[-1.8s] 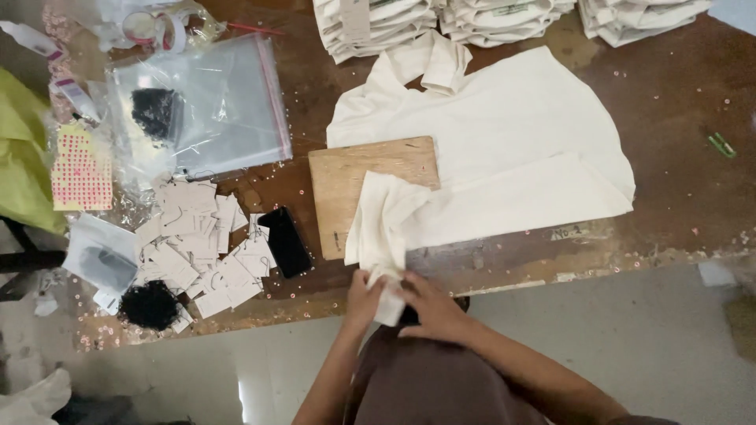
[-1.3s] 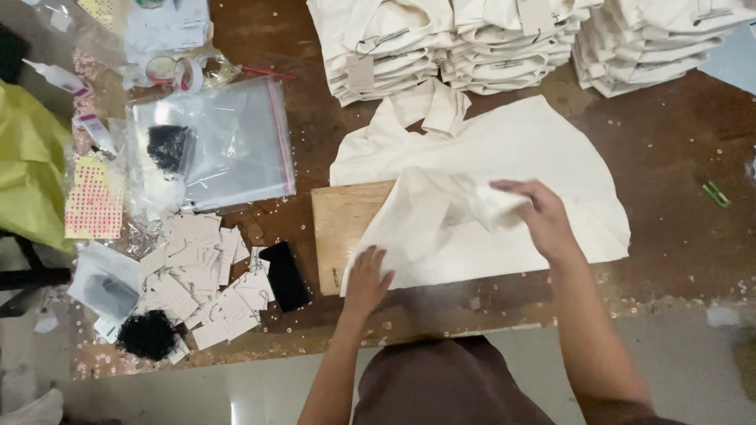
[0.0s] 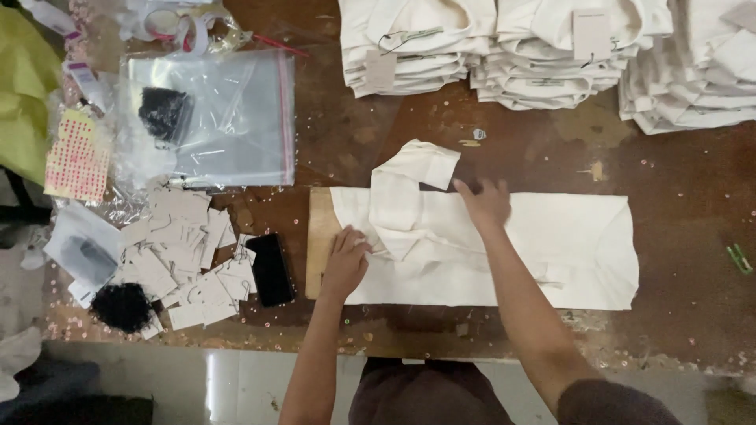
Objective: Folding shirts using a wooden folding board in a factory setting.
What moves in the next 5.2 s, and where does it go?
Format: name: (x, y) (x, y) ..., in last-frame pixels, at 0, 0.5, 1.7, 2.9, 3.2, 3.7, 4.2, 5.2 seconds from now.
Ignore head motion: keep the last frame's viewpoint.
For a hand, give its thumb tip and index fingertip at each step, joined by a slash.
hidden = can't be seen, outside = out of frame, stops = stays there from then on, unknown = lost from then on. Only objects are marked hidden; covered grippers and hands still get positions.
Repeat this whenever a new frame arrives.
cream long-sleeved shirt: (478, 246) (468, 271) (481, 249) (443, 254) (399, 251) (363, 248) (407, 279) (413, 259)
wooden folding board: (321, 242) (321, 242) (321, 242) (321, 242) (321, 242) (321, 242) (491, 311) (468, 272)
left hand: (362, 259)/(368, 255) (355, 260)/(353, 270) (473, 271)/(454, 249) (558, 312)/(506, 303) (430, 305)/(417, 294) (324, 303)/(322, 312) (410, 357)/(412, 353) (416, 324)/(411, 323)
right hand: (462, 186)/(476, 186) (446, 404)/(437, 410) (645, 242)/(661, 226) (550, 260)/(538, 256) (410, 241)/(402, 243) (354, 200)/(359, 184) (440, 234)/(439, 223) (478, 294)/(476, 292)

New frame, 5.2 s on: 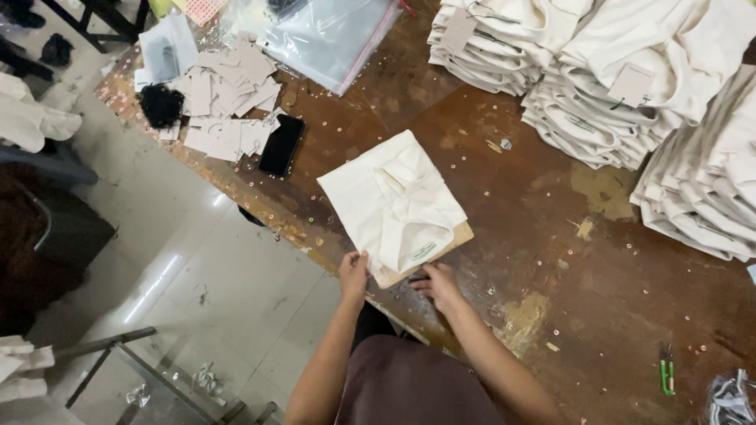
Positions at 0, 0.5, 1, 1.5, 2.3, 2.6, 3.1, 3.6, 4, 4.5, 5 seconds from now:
cream long-sleeved shirt: (393, 201) (394, 201) (364, 167) (359, 158) (378, 180) (380, 175) (382, 175) (382, 175) (387, 185) stops
wooden folding board: (431, 254) (531, 304) (527, 260) stops
paper hang tag with black string: hidden hidden hidden hidden (295, 146) (268, 143) (237, 108) (321, 102) (416, 233) (412, 275) (399, 268)
left hand: (364, 250)/(360, 252) (363, 240)/(360, 257) (288, 145)/(283, 150) (263, 61)/(254, 47) (299, 144)/(302, 142) (267, 140)/(273, 139) (237, 103)/(243, 106) (269, 86)/(262, 69) (377, 237)/(383, 227) (381, 235)/(379, 232) (384, 222)/(388, 226)
right hand: (428, 263)/(426, 265) (576, 344)/(583, 347) (342, 186)/(363, 172) (342, 174)/(362, 160) (380, 193)/(383, 187) (319, 132)/(321, 128) (297, 92)/(298, 90) (342, 117)/(346, 116) (469, 257)/(464, 259) (387, 247)/(385, 247) (386, 233)/(382, 234)

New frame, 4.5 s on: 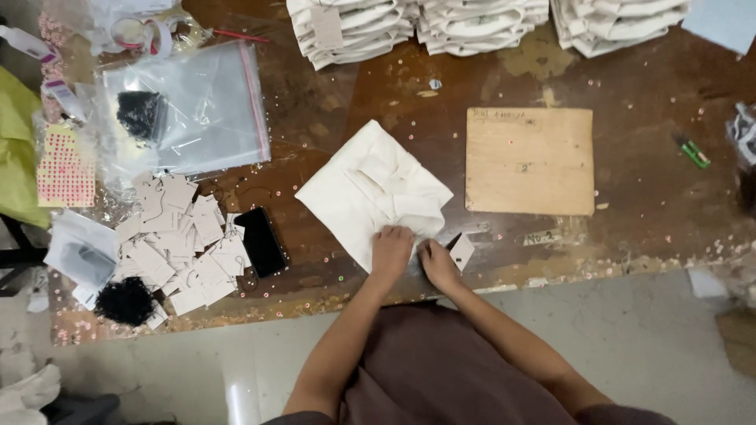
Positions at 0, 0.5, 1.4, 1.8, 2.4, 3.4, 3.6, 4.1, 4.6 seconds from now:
cream long-sleeved shirt: (376, 195) (375, 195) (372, 195) (371, 192) (374, 192) (378, 197) (378, 199) (363, 153) (384, 198)
paper hang tag with black string: (461, 250) (447, 248) hidden hidden hidden hidden hidden (386, 194) (386, 194)
left hand: (412, 242)/(408, 241) (410, 232)/(414, 232) (407, 227)/(410, 212) (421, 236)/(427, 214) (420, 228)/(421, 205) (371, 229)/(372, 224) (349, 244)/(332, 246) (340, 203)/(328, 203) (356, 233)/(340, 228)
right hand: (424, 247)/(420, 247) (414, 237)/(410, 240) (431, 251)/(430, 244) (427, 236)/(428, 246) (427, 228)/(424, 237) (424, 251)/(437, 236) (439, 242)/(435, 244) (396, 176)/(398, 162) (406, 201)/(420, 184)

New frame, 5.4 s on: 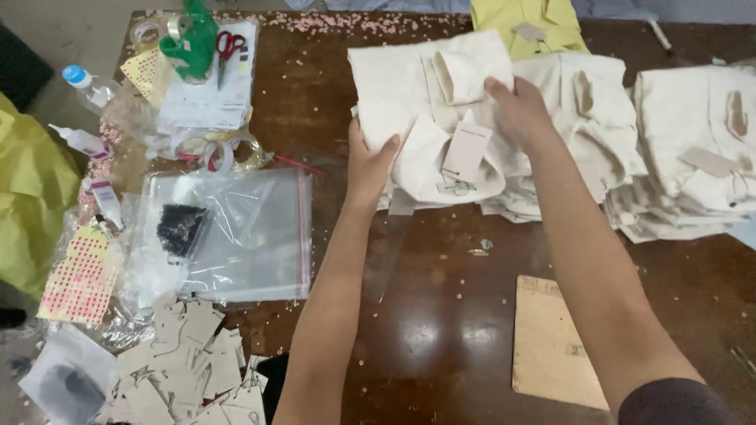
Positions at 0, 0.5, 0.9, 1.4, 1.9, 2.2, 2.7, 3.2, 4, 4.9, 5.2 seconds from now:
cream long-sleeved shirt: (431, 118) (414, 118) stops
wooden folding board: (555, 342) (555, 342) (555, 342) (555, 342) (555, 342) (555, 342) (555, 342) (555, 342) (555, 342) (675, 291) outside
paper hang tag with black string: (467, 149) (446, 113) stops
cream long-sleeved shirt: hidden hidden outside outside outside outside outside outside (471, 358) (501, 339) (501, 339)
left hand: (399, 142)/(365, 118) (393, 417)/(391, 396) outside outside outside outside outside outside (418, 326)/(416, 300) (538, 351)/(531, 322) (518, 367)/(514, 339)
right hand: (491, 85)/(502, 86) (433, 388)/(430, 367) outside outside outside outside outside (725, 390)/(734, 374) (528, 328)/(542, 310) (697, 325)/(702, 324) outside

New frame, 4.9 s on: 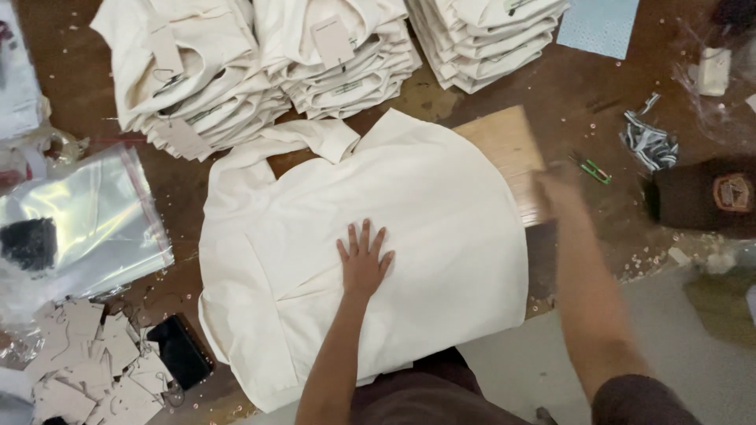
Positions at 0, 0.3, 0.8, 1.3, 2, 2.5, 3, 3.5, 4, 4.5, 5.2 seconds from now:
wooden folding board: (506, 153) (635, 124) (288, 294) (249, 307) stops
cream long-sleeved shirt: (366, 254) (366, 254) (366, 254) (366, 254) (370, 241) (365, 234) (344, 258) (365, 235) (372, 239) (374, 270) (343, 290)
left hand: (393, 256)/(383, 231) (362, 278)/(356, 255) (212, 394)/(208, 382) outside/(253, 415) (208, 373)/(181, 354) (233, 417)/(220, 421) (258, 381)/(261, 356) (255, 304)/(250, 306) (230, 241)/(224, 243) (256, 328)/(250, 315) (235, 346)/(264, 335)
right hand: (537, 179)/(547, 175) (645, 156)/(650, 156) (319, 308)/(328, 295) (486, 354)/(500, 357) (442, 300)/(457, 282) (350, 394)/(352, 371) (273, 275)/(269, 275) (433, 219)/(420, 204) (418, 162)/(421, 159) (350, 197)/(331, 183) (265, 296)/(256, 290)

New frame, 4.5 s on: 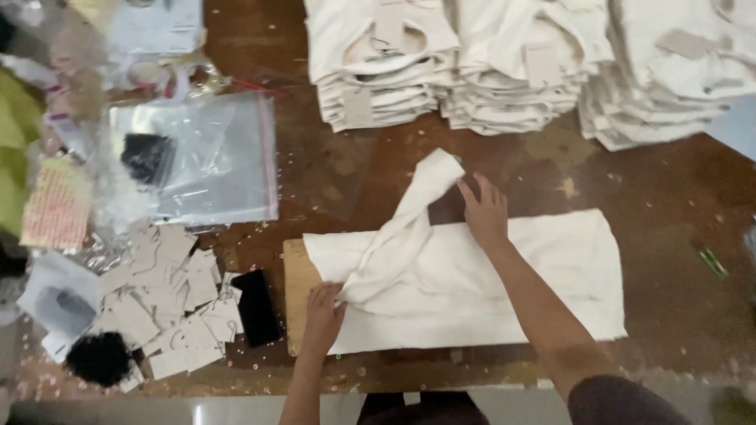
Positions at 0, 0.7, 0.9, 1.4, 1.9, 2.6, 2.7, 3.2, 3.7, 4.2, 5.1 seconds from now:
wooden folding board: (298, 289) (298, 289) (298, 289) (298, 289) (298, 289) (298, 289) (298, 289) (298, 289) (298, 289) (298, 289) (450, 327)
cream long-sleeved shirt: (461, 281) (453, 291) (456, 284) (462, 281) (462, 281) (458, 286) (452, 287) (416, 279) (413, 290) (378, 287) (369, 300)
left hand: (344, 302)/(343, 288) (353, 313)/(369, 312) (352, 315)/(350, 300) (442, 323)/(421, 295) (575, 309)/(578, 289) (601, 332)/(598, 312) (622, 348)/(608, 315) (532, 334)/(522, 326) (576, 351)/(525, 330) (319, 358)/(320, 353) (392, 383)/(392, 378)
right hand: (478, 205)/(466, 186) (414, 274)/(407, 266) (366, 229)/(366, 203) (455, 251)/(456, 227) (608, 257)/(607, 233) (606, 258)/(598, 235) (602, 258)/(600, 236) (551, 250)/(541, 248) (524, 283)/(510, 283) (304, 294)/(290, 291) (408, 275)/(395, 272)

